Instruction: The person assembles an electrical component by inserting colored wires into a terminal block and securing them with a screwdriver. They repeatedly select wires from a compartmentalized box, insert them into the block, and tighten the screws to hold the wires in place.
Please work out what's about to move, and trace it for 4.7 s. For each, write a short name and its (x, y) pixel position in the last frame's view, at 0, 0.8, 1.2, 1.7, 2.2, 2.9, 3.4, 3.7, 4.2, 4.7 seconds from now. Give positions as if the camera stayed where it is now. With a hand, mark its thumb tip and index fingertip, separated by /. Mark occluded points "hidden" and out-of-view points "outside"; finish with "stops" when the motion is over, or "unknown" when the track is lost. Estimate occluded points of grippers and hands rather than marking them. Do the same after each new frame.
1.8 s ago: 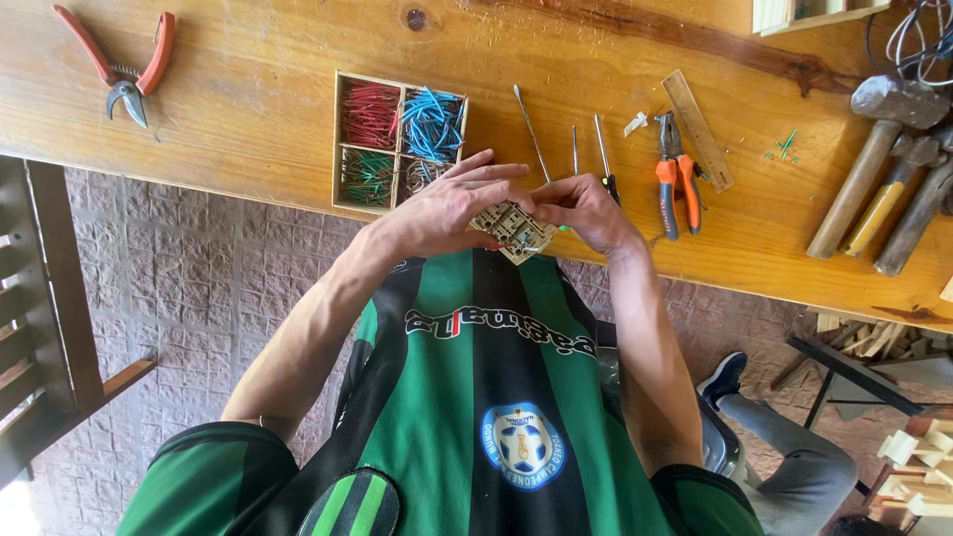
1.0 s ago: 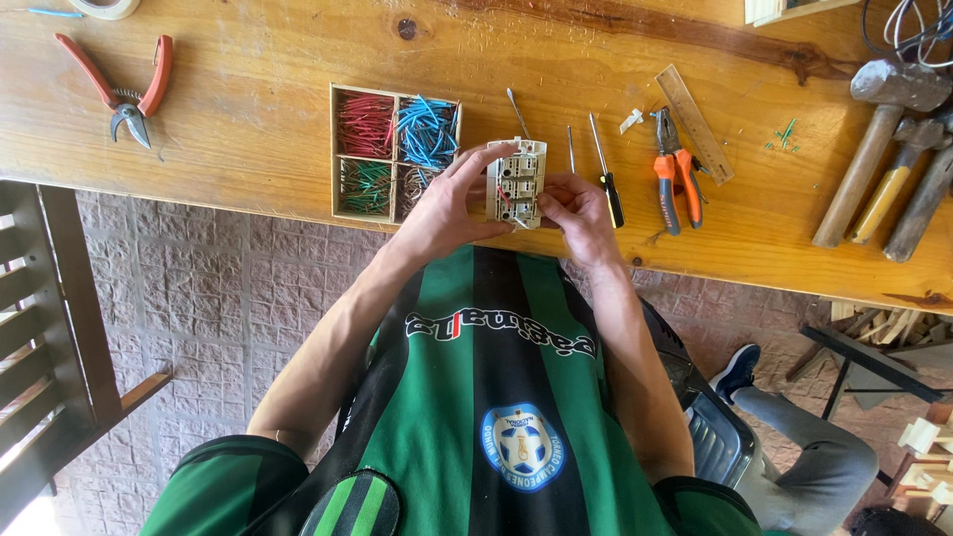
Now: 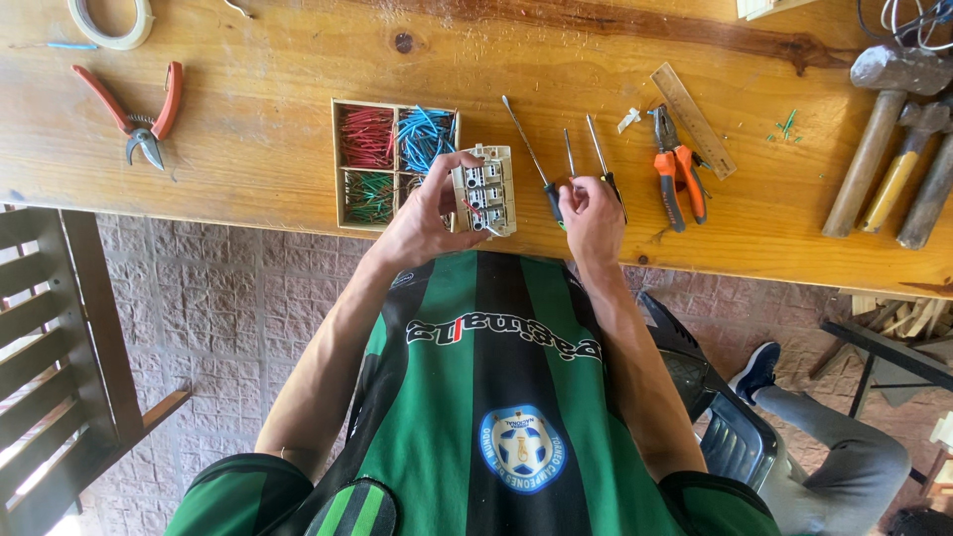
beige terminal block: (485, 191) (492, 214) (483, 226) (483, 228) (486, 226) (473, 223) (463, 223) (463, 225) (459, 225) (436, 238)
small red-handled screwdriver: (573, 177) (583, 240) (567, 244) (565, 248) (569, 246) (561, 244) (549, 238) (551, 238) (575, 230) (571, 166)
left hand: (486, 243)/(477, 162) (486, 271)/(488, 178) (476, 283)/(484, 189) (475, 285)/(488, 188) (476, 289)/(489, 191) (467, 286)/(477, 185) (458, 285)/(467, 184) (456, 286)/(465, 187) (450, 283)/(460, 189) (438, 293)/(434, 205)
right hand: (563, 190)/(572, 184) (602, 252)/(593, 231) (591, 251)/(578, 231) (600, 253)/(582, 225) (571, 262)/(580, 224) (579, 252)/(581, 240) (562, 248)/(562, 222) (557, 245)/(561, 223) (562, 241)/(569, 216) (565, 178)/(574, 167)

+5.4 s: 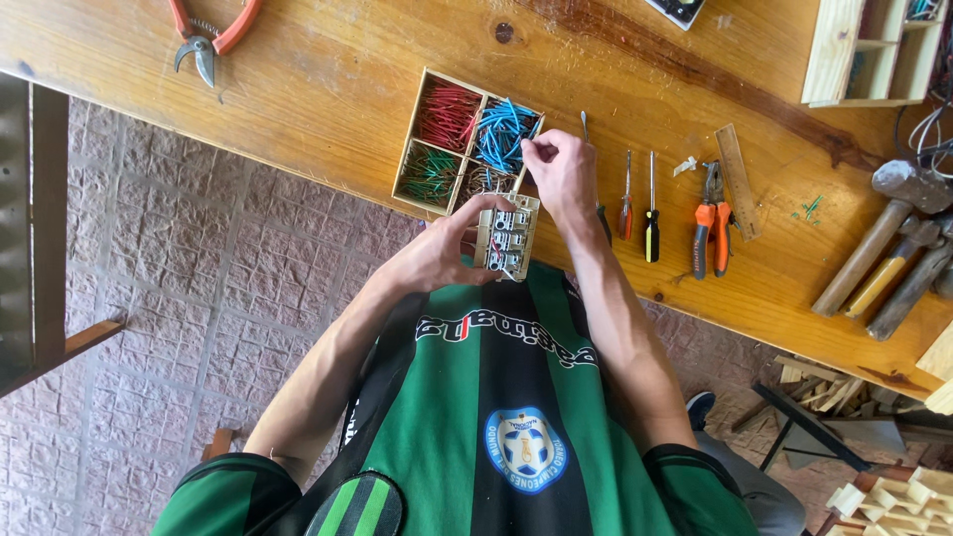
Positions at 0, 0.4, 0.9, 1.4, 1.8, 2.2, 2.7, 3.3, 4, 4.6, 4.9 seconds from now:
beige terminal block: (506, 235) (485, 230) (480, 225) (482, 209) (513, 213) (535, 216) (578, 220) (571, 218) (569, 216) (581, 221) (581, 221)
short blue wire: hidden hidden (512, 145) (548, 136) (607, 231) (629, 228) (670, 247) (681, 252) (684, 245) (654, 262) (636, 281)
left hand: (498, 284)/(510, 207) (482, 281)/(489, 203) (477, 274)/(484, 195) (485, 260)/(484, 175) (509, 268)/(517, 172) (527, 270)/(541, 184) (567, 251)/(592, 191) (568, 248)/(587, 187) (552, 243)/(568, 181) (556, 271)/(559, 230) (617, 281)/(622, 268)
right hand: (521, 145)/(526, 151) (516, 157)/(505, 152) (519, 147)/(515, 143) (552, 155)/(549, 153) (606, 222)/(588, 208) (629, 233)/(608, 224) (667, 243)/(661, 231) (679, 247)/(673, 235) (681, 243)/(674, 230) (653, 266)/(651, 256) (627, 291)/(628, 279)

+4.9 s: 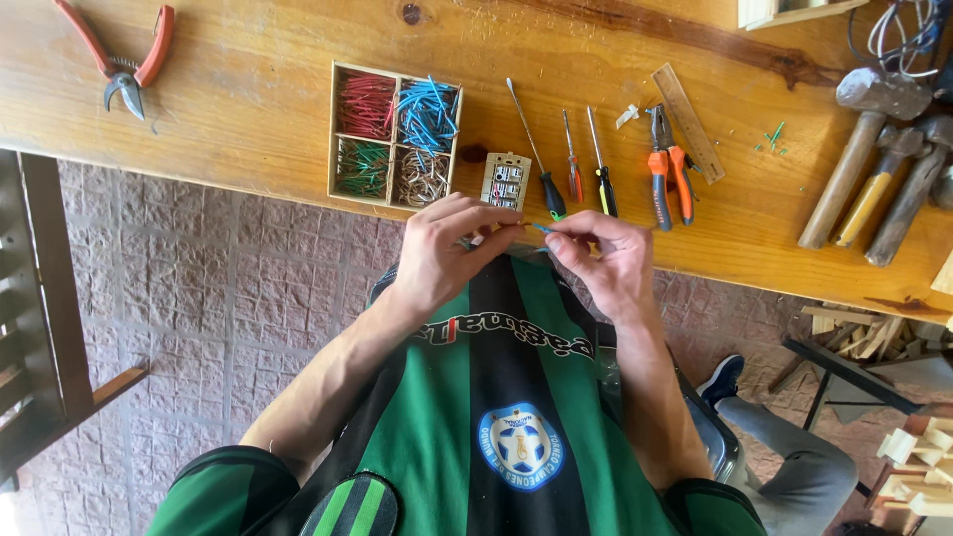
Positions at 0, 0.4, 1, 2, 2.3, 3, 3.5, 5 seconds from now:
short blue wire: (546, 231) (526, 229) (533, 214) (518, 261) (523, 250) (533, 224) (538, 213) (525, 258)
left hand: (522, 233)/(522, 218) (511, 226)/(505, 219) (498, 242)/(496, 242) (494, 238)/(489, 230) (496, 236)/(497, 234) (499, 237)/(503, 232) (499, 236)/(503, 239) (498, 245)/(504, 247)
right hand: (544, 244)/(547, 232) (520, 239)/(519, 225) (518, 233)/(511, 230) (501, 239)/(494, 228) (506, 234)/(504, 231) (516, 237)/(518, 237) (515, 232)/(515, 236) (514, 249)/(510, 244)

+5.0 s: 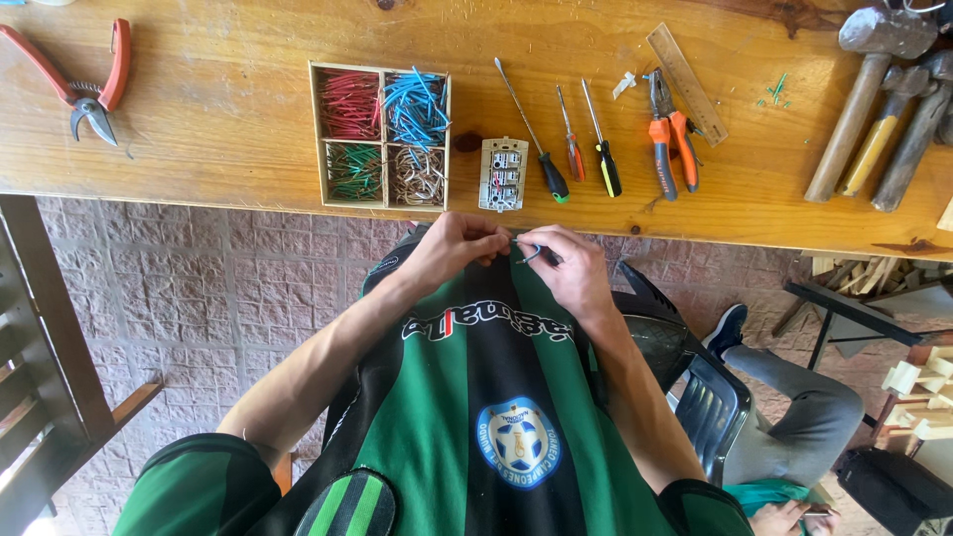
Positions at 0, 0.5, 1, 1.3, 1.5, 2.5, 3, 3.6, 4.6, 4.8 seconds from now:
short blue wire: (535, 252) (541, 242) (561, 215) (551, 170) (543, 170) (525, 162) (519, 164) (526, 167) stops
left hand: (505, 241)/(511, 242) (515, 246)/(508, 235) (510, 235)/(511, 216) (489, 219)/(501, 145) (495, 215)/(503, 144) (501, 212)/(502, 157) stops
right hand: (522, 244)/(517, 240) (524, 242)/(525, 236) (537, 225)/(536, 222) (528, 182)/(527, 185) (518, 181)/(520, 186) (517, 179)/(524, 180) (516, 181)/(522, 179) (515, 183)/(528, 187) stops

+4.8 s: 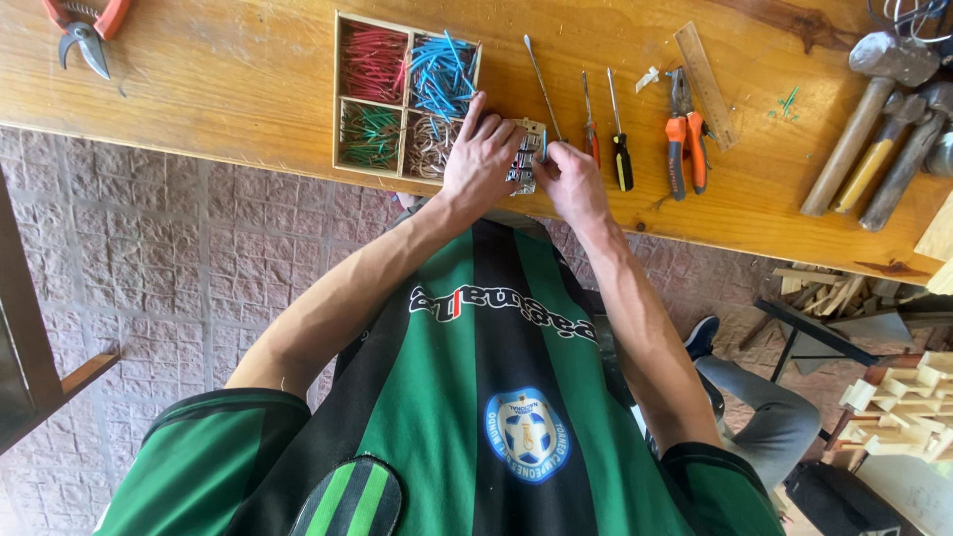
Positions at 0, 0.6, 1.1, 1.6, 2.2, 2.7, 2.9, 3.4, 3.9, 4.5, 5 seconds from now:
beige terminal block: (521, 158) (523, 156) (522, 157) (523, 158) (526, 162) (511, 151) (513, 157) (536, 147) (561, 158) (546, 157) (547, 157)
small red-handled screwdriver: (590, 122) (590, 122) (590, 122) (590, 122) (590, 122) (590, 122) (589, 124) (623, 174) (645, 190) (631, 190) (626, 200)
short blue wire: (543, 146) (548, 143) hidden hidden (555, 147) (541, 120) (542, 122) (565, 121) (595, 134) (583, 133) (588, 145)
left hand: (514, 184)/(520, 131) (516, 186)/(521, 128) (517, 190)/(521, 128) (518, 189)/(522, 129) (522, 200)/(528, 131) (513, 195)/(518, 99) (518, 201)/(520, 103) (530, 199)/(544, 97) (540, 213)/(567, 108) (532, 216)/(554, 110) (531, 217)/(562, 109)
right hand: (532, 162)/(546, 169) (544, 164)/(540, 151) (539, 160)/(539, 147) (536, 160)/(540, 152) (620, 141)/(621, 126) (586, 130)/(605, 119) (579, 141)/(594, 123) (625, 183)/(619, 167) (628, 206)/(644, 176) (619, 200)/(635, 170) (620, 213)/(639, 183)

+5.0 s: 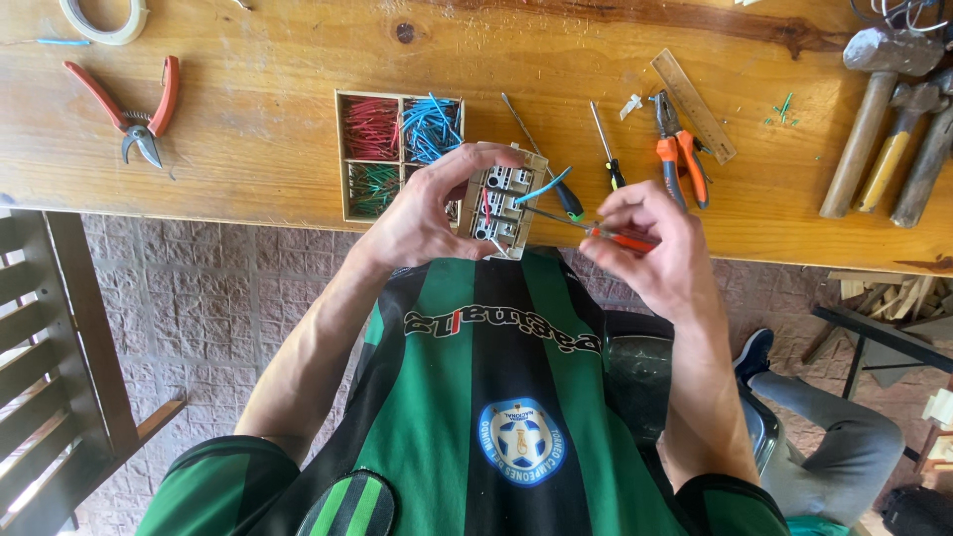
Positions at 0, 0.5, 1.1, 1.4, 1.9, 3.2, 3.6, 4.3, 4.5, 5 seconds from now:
beige terminal block: (503, 203) (505, 205) (498, 190) (500, 189) (498, 194) (504, 189) (510, 192) (513, 185) stops
small red-handled screwdriver: (591, 229) (602, 222) (586, 216) (589, 214) (592, 209) (604, 209) (601, 207) (605, 204) (602, 204) (597, 199)
short blue wire: (543, 186) (546, 189) (537, 173) (543, 174) (542, 180) (550, 174) (551, 176) (554, 170) (554, 168) (555, 162)
left hand: (502, 254)/(515, 159) (505, 258)/(521, 161) (501, 243)/(511, 148) (503, 247)/(514, 150) (504, 249)/(514, 153) (510, 243)/(519, 148) (516, 246)/(524, 153) (519, 240)/(519, 147) (524, 236)/(521, 145) (525, 232)/(522, 140)
right hand: (584, 243)/(602, 212) (614, 213)/(613, 213) (603, 213)/(594, 231) (594, 217)/(597, 186) (609, 218)/(610, 202) (611, 225)/(637, 208) (662, 176)/(619, 226) (618, 217)/(626, 189) (615, 220)/(626, 190) (610, 213)/(619, 187)

